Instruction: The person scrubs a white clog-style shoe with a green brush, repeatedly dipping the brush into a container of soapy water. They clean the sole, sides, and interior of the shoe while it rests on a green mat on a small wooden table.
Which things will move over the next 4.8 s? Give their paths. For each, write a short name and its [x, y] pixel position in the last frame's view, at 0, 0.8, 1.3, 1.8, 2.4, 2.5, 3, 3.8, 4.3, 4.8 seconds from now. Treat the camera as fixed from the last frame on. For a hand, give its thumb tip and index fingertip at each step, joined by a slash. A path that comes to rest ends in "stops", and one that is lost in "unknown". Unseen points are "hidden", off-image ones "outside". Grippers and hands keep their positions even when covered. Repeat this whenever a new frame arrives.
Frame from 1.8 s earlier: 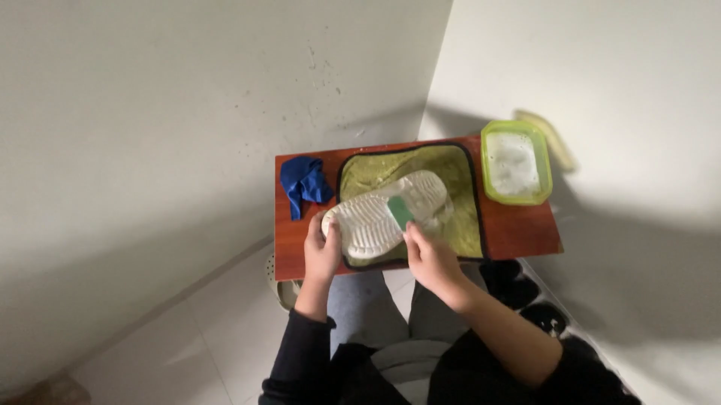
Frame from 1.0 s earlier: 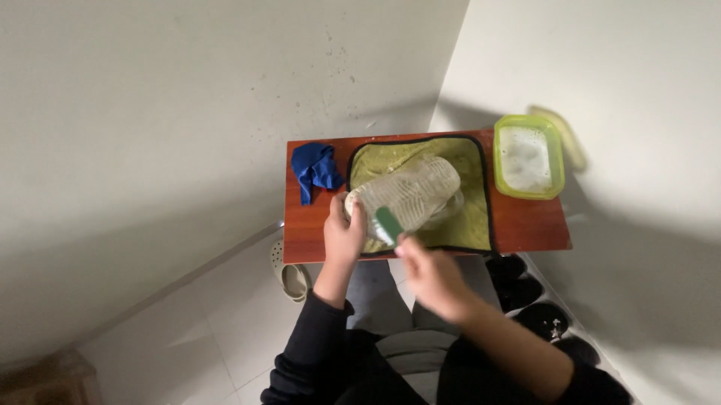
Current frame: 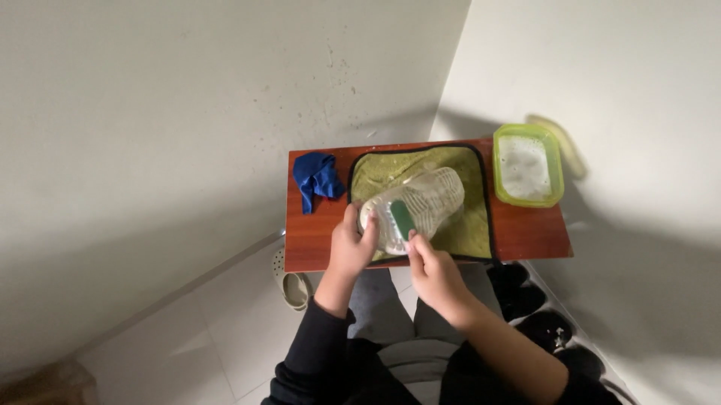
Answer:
white clog shoe: [413, 206] [410, 217] [410, 215] [406, 217] [404, 195] [406, 198] [401, 207] [405, 210] [411, 197] [400, 201]
green scrub brush: [406, 226] [424, 203] [420, 208] [464, 183] [488, 183] [480, 190] [413, 204] [419, 207] [396, 225] [423, 202]
left hand: [375, 214]/[368, 204] [382, 232]/[372, 212] [381, 231]/[373, 209] [372, 233]/[364, 213] [376, 237]/[372, 220] [371, 241]/[368, 223] [364, 246]/[370, 236] [370, 249]/[390, 237] [367, 240]/[379, 225] [358, 246]/[368, 230]
right hand: [410, 251]/[409, 255] [430, 221]/[428, 221] [419, 232]/[418, 233] [464, 196]/[463, 198] [488, 199]/[490, 201] [482, 206]/[484, 209] [410, 228]/[406, 227] [428, 231]/[424, 229] [402, 255]/[399, 252] [425, 222]/[425, 221]

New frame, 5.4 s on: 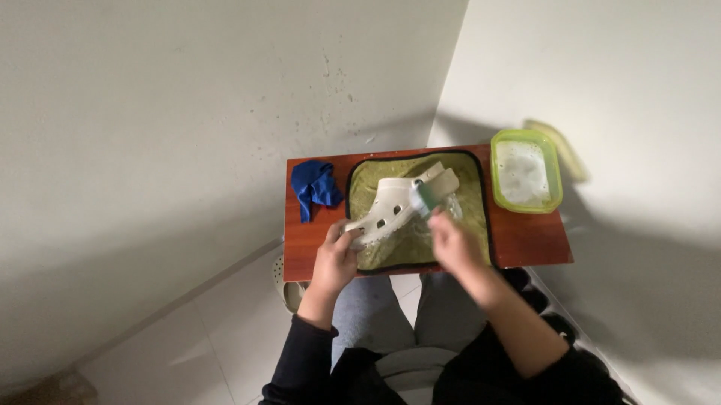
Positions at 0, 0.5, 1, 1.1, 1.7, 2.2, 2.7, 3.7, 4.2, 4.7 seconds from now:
white clog shoe: [399, 204] [404, 205] [401, 208] [401, 208] [386, 204] [441, 156] [433, 156] [418, 152] [409, 165] [386, 177]
green scrub brush: [427, 205] [485, 176] [520, 181] [519, 180] [521, 182] [529, 170] [464, 136] [419, 162] [440, 147] [420, 161]
left hand: [356, 245]/[362, 233] [354, 247]/[363, 238] [348, 250]/[357, 224] [348, 251]/[363, 217] [432, 215]/[414, 170] [444, 189]/[419, 147] [439, 182]/[420, 143] [429, 183]/[408, 144] [426, 196]/[404, 153] [394, 172]/[380, 166]
right hand: [432, 227]/[428, 224] [487, 191]/[485, 191] [516, 199]/[523, 193] [515, 200]/[523, 192] [520, 197]/[522, 195] [532, 175]/[533, 173] [469, 157]/[468, 156] [432, 182]/[432, 178] [452, 169]/[452, 176] [425, 180]/[424, 188]

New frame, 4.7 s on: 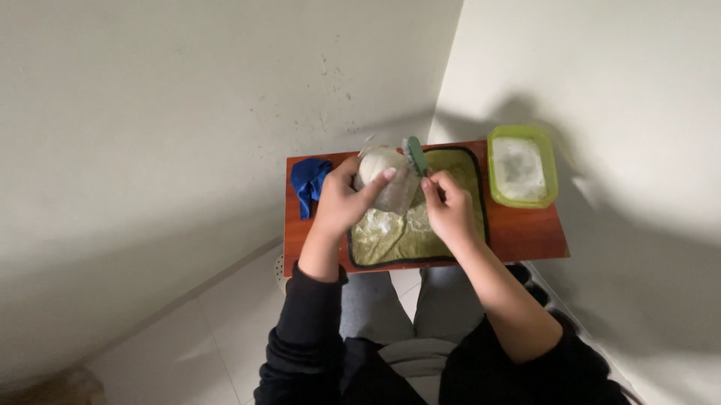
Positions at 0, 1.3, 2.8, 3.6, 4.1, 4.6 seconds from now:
white clog shoe: [385, 180] [405, 206] [419, 204] [405, 206] [402, 209] [403, 212]
green scrub brush: [419, 163] [391, 212] [405, 224] [462, 186] [430, 203] [459, 188]
left hand: [394, 175]/[380, 169] [373, 230]/[365, 213] [391, 248]/[386, 230] [376, 241]/[368, 225] stops
right hand: [425, 182]/[424, 190] [406, 230]/[405, 228] [419, 249]/[415, 252] [467, 204]/[466, 203] [439, 224]/[440, 224] [466, 201]/[468, 205]

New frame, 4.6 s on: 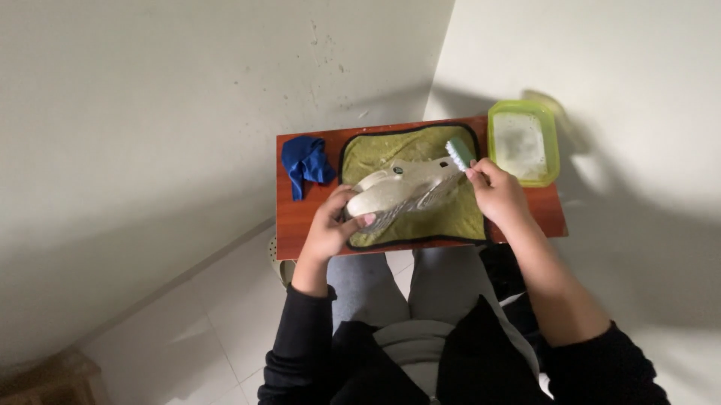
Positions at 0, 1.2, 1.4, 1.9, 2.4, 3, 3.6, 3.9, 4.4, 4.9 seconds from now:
white clog shoe: [404, 187] [405, 180] [402, 181] [407, 181] [407, 180] [406, 176] [421, 184] [417, 189] [418, 191] [423, 195]
green scrub brush: [463, 161] [462, 155] [428, 174] [466, 160] [445, 170] [437, 166] [465, 167] [471, 173] [458, 182] [441, 208]
left hand: [373, 222]/[364, 204] [369, 201]/[364, 185] [371, 203]/[366, 186] [372, 206]/[368, 193] [372, 206]/[367, 192] [376, 200]/[366, 186] [383, 217]/[385, 216] [382, 236]/[371, 228] [421, 196]/[419, 187] [416, 197]/[420, 186]
right hand: [470, 175]/[472, 179] [468, 169]/[470, 169] [435, 194]/[434, 195] [467, 181]/[464, 181] [456, 191]/[454, 193] [443, 190]/[440, 188] [467, 187]/[472, 187] [473, 186]/[477, 185] [462, 204]/[462, 192] [444, 236]/[442, 224]

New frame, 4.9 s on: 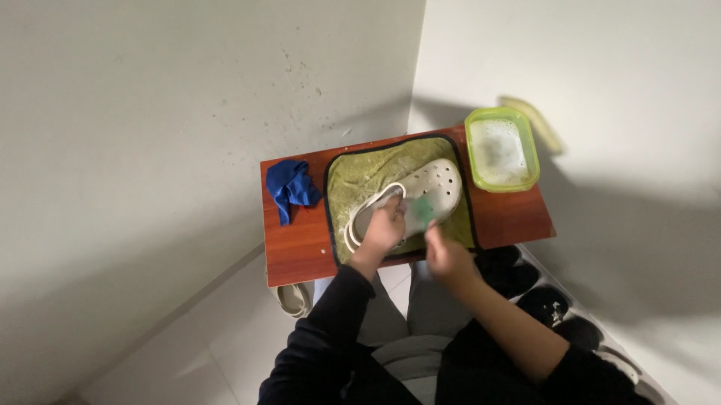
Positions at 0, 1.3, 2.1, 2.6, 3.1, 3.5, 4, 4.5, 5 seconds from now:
white clog shoe: [407, 205] [399, 203] [399, 202] [397, 200] [398, 205] [397, 204] [401, 203] [394, 205] [392, 188]
green scrub brush: [426, 216] [427, 182] [453, 190] [420, 216] [421, 195] [417, 193] [482, 199] [478, 201] [470, 202]
left hand: [400, 207]/[403, 196] [408, 214]/[406, 205] [409, 214]/[405, 205] [405, 213]/[405, 203] [410, 220]/[415, 216] [407, 217]/[412, 222] [386, 260]/[383, 229] [395, 196]/[411, 190] [381, 179]/[379, 179]
right hand: [431, 244]/[428, 231] [431, 207]/[427, 192] [452, 211]/[456, 202] [416, 236]/[417, 234] [420, 209]/[420, 208] [417, 207]/[419, 200] [485, 205]/[485, 208] [482, 206]/[484, 213] [478, 213]/[479, 206]

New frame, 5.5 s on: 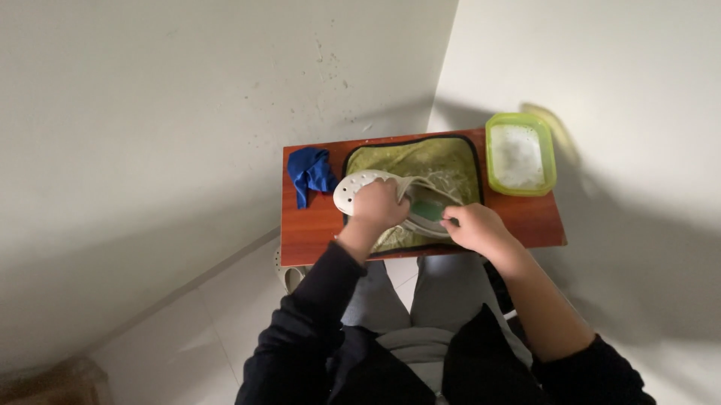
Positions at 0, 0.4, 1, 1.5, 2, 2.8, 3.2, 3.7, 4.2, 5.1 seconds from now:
green scrub brush: [434, 213] [420, 215] [412, 214] [416, 201] [438, 223] [524, 159] [508, 158] [458, 225] [443, 214] [455, 214]
left hand: [408, 201]/[392, 196] [387, 229]/[390, 188] [389, 233]/[392, 189] [391, 234]/[391, 189] [390, 233]/[388, 189] [389, 233]/[386, 189] [389, 231]/[386, 186] [392, 233]/[388, 189] [394, 231]/[389, 188] [390, 237]/[389, 193]
right hand: [449, 223]/[447, 222] [429, 226]/[429, 227] [412, 226]/[417, 228] [420, 212]/[425, 215] [447, 233]/[450, 235] [519, 177]/[529, 172] [515, 175]/[520, 173] [469, 237]/[472, 237] [454, 233]/[458, 232] [463, 224]/[465, 222]

